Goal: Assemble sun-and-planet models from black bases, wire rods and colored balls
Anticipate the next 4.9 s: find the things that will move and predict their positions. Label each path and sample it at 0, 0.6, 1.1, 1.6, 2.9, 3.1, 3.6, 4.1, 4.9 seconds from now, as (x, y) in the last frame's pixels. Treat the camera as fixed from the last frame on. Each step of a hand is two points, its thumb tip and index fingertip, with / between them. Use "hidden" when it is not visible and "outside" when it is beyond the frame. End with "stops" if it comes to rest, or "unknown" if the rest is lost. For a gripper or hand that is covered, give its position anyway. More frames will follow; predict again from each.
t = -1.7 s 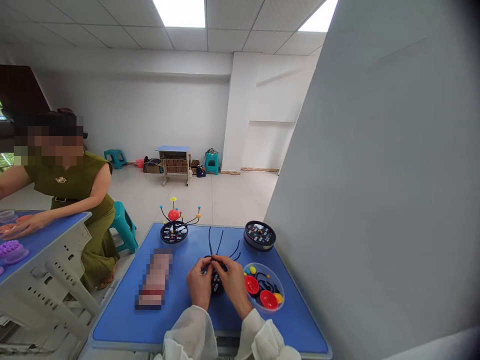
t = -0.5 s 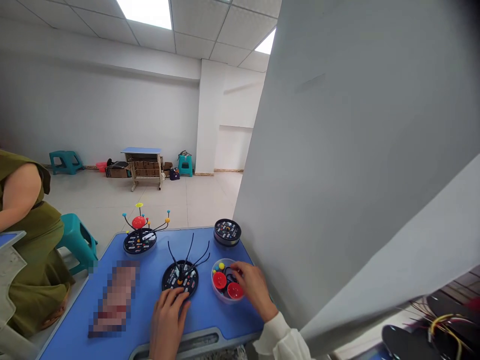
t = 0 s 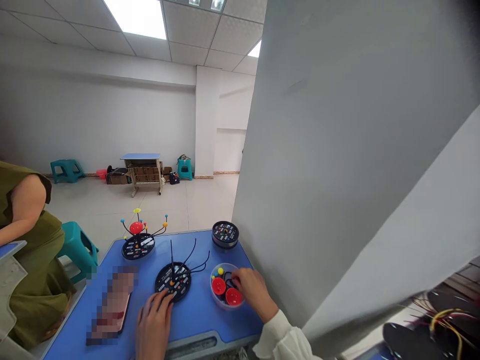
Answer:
curved black wire rod: hidden hidden (242, 265) (246, 272) (252, 267) (252, 270) (254, 273) (234, 308) (229, 325)
small black connector: hidden hidden hidden hidden hidden hidden (234, 283) (211, 314) (211, 328)
left hand: (172, 301)/(174, 295) (189, 310)/(194, 304) (225, 292)/(233, 294) (223, 279)/(229, 285) (226, 276)/(232, 279) (238, 278)/(243, 282) (234, 282)/(239, 281) (209, 315)/(209, 307) (208, 328)/(207, 320)
right hand: (235, 280)/(230, 283) (235, 271)/(229, 274) (239, 264)/(238, 270) (243, 269)/(241, 277) (250, 266)/(246, 271) (251, 269)/(246, 272) (254, 273)/(248, 275) (228, 308)/(228, 307) (223, 324)/(225, 323)

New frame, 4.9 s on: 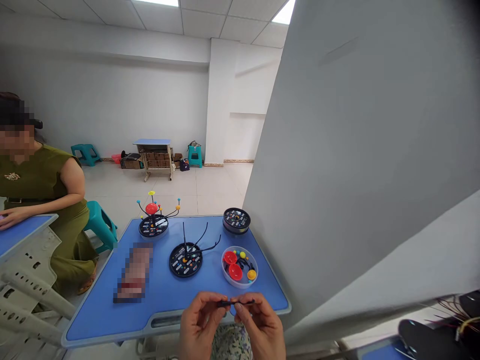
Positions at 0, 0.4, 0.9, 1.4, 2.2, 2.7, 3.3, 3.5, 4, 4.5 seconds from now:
curved black wire rod: (241, 302) (241, 304) (242, 309) (229, 295) (226, 293) (226, 297) (205, 274) (199, 250) (195, 256) (170, 240)
small black connector: (224, 303) (224, 304) (226, 310) (216, 301) (216, 294) (214, 297) (196, 270) (187, 245) (187, 252) hidden
left hand: (222, 303)/(220, 296) (223, 303)/(227, 303) (226, 310)/(231, 311) (221, 299)/(225, 300) (216, 295)/(217, 286) (214, 293)/(220, 298) (194, 267)/(197, 263) (183, 244)/(188, 241) (184, 248)/(188, 247) (185, 250)/(187, 249)
right hand: (237, 301)/(237, 300) (236, 304)/(233, 300) (238, 304)/(234, 307) (227, 292)/(226, 301) (224, 288)/(222, 289) (222, 291)/(216, 295) (203, 269)/(201, 276) (192, 251)/(188, 246) (191, 255)/(186, 254) (234, 252)/(227, 249)

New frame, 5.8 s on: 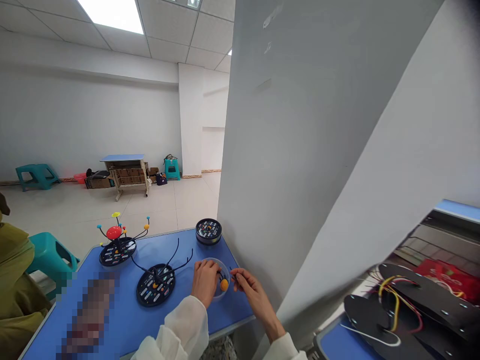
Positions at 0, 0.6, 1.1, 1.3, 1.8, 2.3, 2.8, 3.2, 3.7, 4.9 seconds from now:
curved black wire rod: (232, 275) (218, 301) (214, 308) (216, 307) (207, 309) (204, 313) (201, 318) (203, 321) (201, 319) (162, 267)
small black connector: hidden (195, 310) (192, 320) (192, 320) (187, 316) (187, 321) (189, 324) (190, 325) (188, 323) (153, 270)
left hand: (220, 271)/(225, 273) (192, 309)/(194, 300) (192, 324)/(195, 318) (192, 323)/(195, 317) (187, 317)/(191, 313) (189, 319)/(192, 318) (193, 321)/(196, 320) (192, 324)/(198, 324) (189, 321)/(196, 318) (155, 270)/(157, 268)
right hand: (236, 272)/(229, 273) (217, 302)/(216, 298) (213, 307)/(211, 300) (219, 303)/(216, 293) (206, 307)/(205, 306) (200, 311)/(203, 311) (197, 316)/(197, 311) (199, 314)/(196, 323) (194, 312)/(194, 328) (168, 276)/(152, 272)

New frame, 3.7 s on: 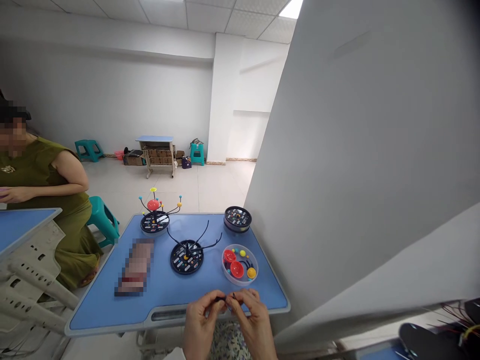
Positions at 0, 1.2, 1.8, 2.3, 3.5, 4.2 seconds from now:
curved black wire rod: (233, 299) (194, 243) hidden hidden hidden hidden
small black connector: (221, 299) (186, 245) hidden hidden hidden hidden
short curved black wire rod: hidden hidden hidden hidden (264, 270) (239, 292)
small black connector: hidden hidden hidden hidden (240, 270) (220, 296)
left hand: (221, 298)/(226, 297) (187, 244)/(188, 243) (191, 262)/(192, 258) (217, 269)/(234, 266) (242, 271)/(245, 273) (220, 295)/(222, 292)
right hand: (228, 291)/(226, 305) (200, 253)/(186, 246) (245, 254)/(238, 259) (248, 256)/(240, 257) (267, 263)/(261, 262) (237, 292)/(236, 289)

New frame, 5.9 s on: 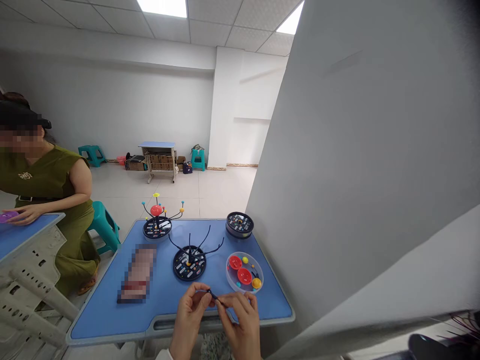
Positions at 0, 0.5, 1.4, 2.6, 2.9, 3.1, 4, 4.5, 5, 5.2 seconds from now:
short curved black wire rod: (218, 299) (190, 271) hidden hidden hidden hidden hidden hidden hidden hidden
small black connector: (209, 292) (188, 266) hidden hidden hidden hidden hidden hidden hidden hidden
short black wire rod: hidden hidden hidden (268, 259) (278, 271) (280, 270) (260, 283) (245, 298) (246, 309) (245, 310)
small black connector: hidden hidden hidden hidden hidden hidden (238, 293) (228, 299) (228, 310) (229, 311)
left hand: (212, 290)/(210, 287) (203, 279)/(197, 270) (188, 249)/(194, 248) (256, 270)/(264, 277) (259, 277)/(261, 281) (259, 280)/(258, 277) (240, 293)/(239, 291) (228, 301)/(229, 293) (228, 309)/(229, 312) (229, 310)/(232, 314)
right hand: (219, 298)/(215, 302) (222, 297)/(214, 288) (241, 256)/(234, 252) (269, 257)/(266, 258) (279, 265)/(274, 265) (282, 266)/(274, 266) (261, 285)/(262, 279) (248, 302)/(245, 298) (242, 310)/(244, 308) (242, 310)/(244, 309)

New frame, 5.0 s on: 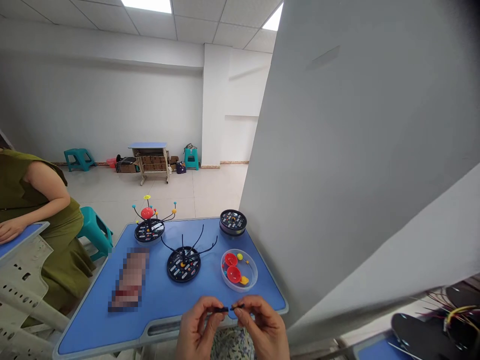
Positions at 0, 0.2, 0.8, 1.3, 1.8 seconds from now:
short black wire rod: (239, 306) (237, 308) (238, 316) (235, 323) (233, 324)
small black connector: (221, 309) (222, 310) (226, 319) (223, 322) (220, 323)
left hand: (220, 308)/(223, 311) (221, 309)/(225, 313) (225, 318)/(228, 320) (223, 318)/(227, 323) (222, 317)/(225, 324)
right hand: (234, 307)/(237, 305) (234, 307)/(236, 306) (237, 309)/(238, 319) (233, 320)/(237, 330) (228, 317)/(232, 329)

